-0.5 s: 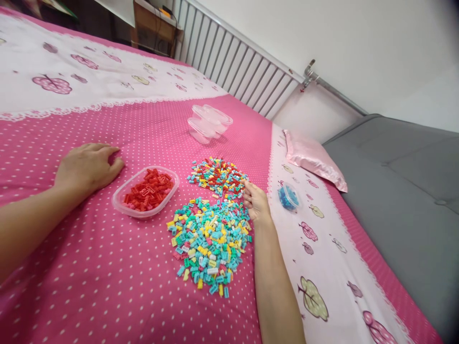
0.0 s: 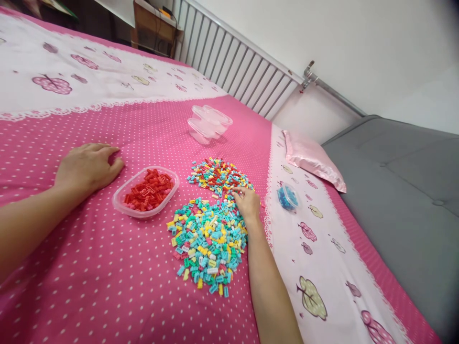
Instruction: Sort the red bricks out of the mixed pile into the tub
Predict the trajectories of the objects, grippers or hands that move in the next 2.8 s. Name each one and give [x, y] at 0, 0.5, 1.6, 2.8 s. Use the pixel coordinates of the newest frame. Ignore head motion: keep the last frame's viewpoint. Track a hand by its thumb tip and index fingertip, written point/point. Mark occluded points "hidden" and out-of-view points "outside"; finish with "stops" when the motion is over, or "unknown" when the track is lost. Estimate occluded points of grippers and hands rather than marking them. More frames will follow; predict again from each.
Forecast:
handful of red bricks: [236, 190] hidden [230, 186] [173, 177]
left hand: [125, 159]/[118, 150] [124, 158]/[118, 150] [123, 160]/[118, 151] [53, 230]/[69, 199]
right hand: [234, 192]/[233, 189] [248, 182]/[249, 184] [229, 186]/[229, 184] [204, 161]/[175, 163]

